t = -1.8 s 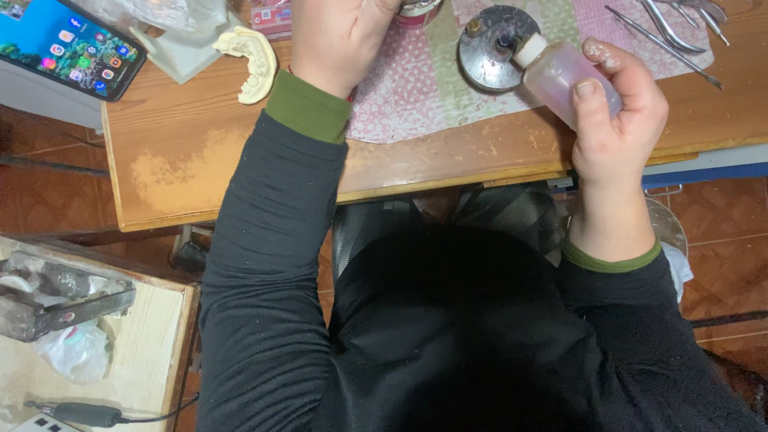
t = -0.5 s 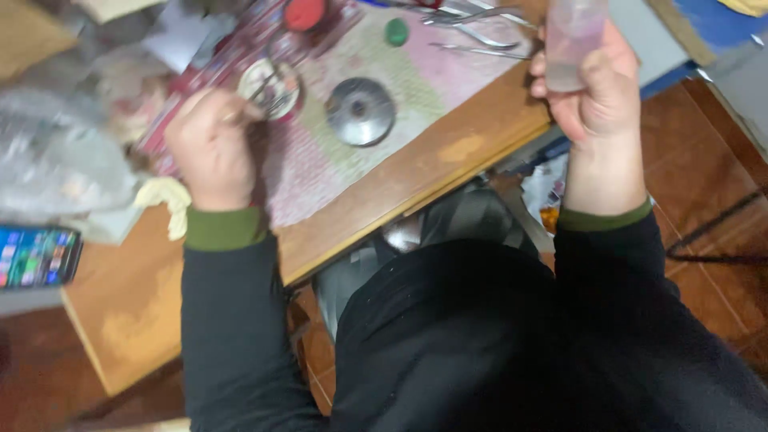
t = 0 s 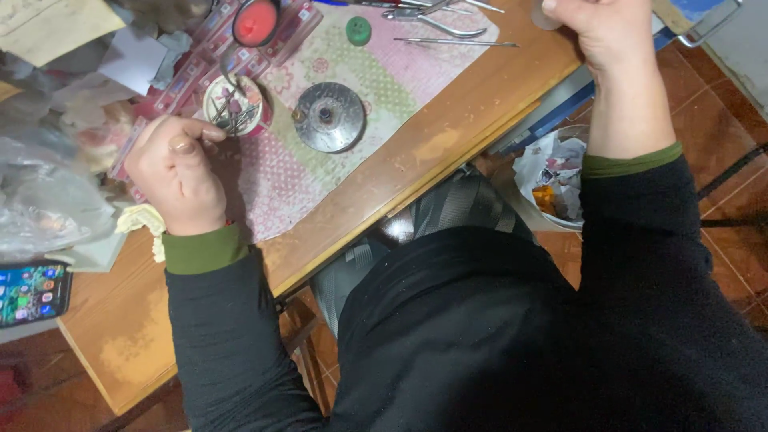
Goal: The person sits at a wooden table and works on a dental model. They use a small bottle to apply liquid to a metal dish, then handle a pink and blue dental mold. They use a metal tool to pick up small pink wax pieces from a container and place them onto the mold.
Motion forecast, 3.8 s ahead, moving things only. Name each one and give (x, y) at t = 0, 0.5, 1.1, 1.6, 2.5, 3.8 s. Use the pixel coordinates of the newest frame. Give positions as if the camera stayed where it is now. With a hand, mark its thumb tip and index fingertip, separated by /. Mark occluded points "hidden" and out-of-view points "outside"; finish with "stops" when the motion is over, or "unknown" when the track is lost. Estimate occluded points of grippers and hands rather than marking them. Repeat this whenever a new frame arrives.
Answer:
thin metal wax tool: (456, 42) (444, 45) (447, 35) (450, 23) stops
left hand: (180, 140)/(216, 141) (186, 136)/(221, 142) (192, 144)/(221, 143) (181, 152)/(212, 148) (294, 277)/(267, 263) (101, 372)/(89, 379)
right hand: (551, 9)/outside (490, 51)/(491, 49) (436, 45)/(432, 38) unknown

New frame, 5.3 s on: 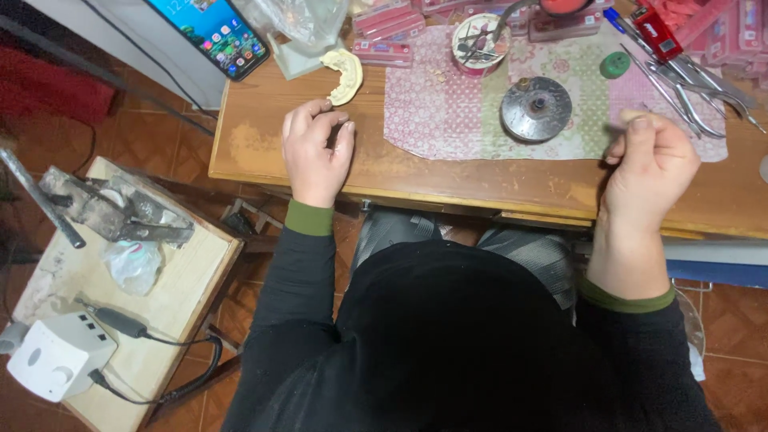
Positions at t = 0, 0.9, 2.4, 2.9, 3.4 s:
left hand: (348, 126)/(341, 119) (350, 127)/(343, 120) (356, 115)/(350, 104) unknown
right hand: (640, 116)/(628, 123) (615, 126)/(630, 117) stops

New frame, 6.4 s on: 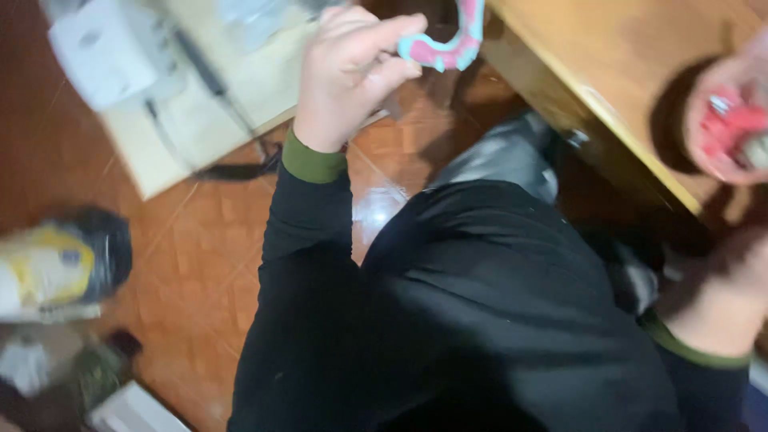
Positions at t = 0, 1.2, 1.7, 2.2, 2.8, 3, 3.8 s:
pink and blue dental mold: (456, 50) (669, 53) (657, 53) stops
round bowl of pink wax pieces: (732, 120) outside stops
small grey striped ball: (756, 150) outside outside outside outside outside outside
left hand: (415, 67)/(414, 27) (608, 64)/(663, 4) (619, 103)/(685, 60) (616, 106)/(671, 72) (759, 134)/outside (751, 141)/outside outside
right hand: (767, 158)/outside outside outside outside outside outside (767, 190)/outside

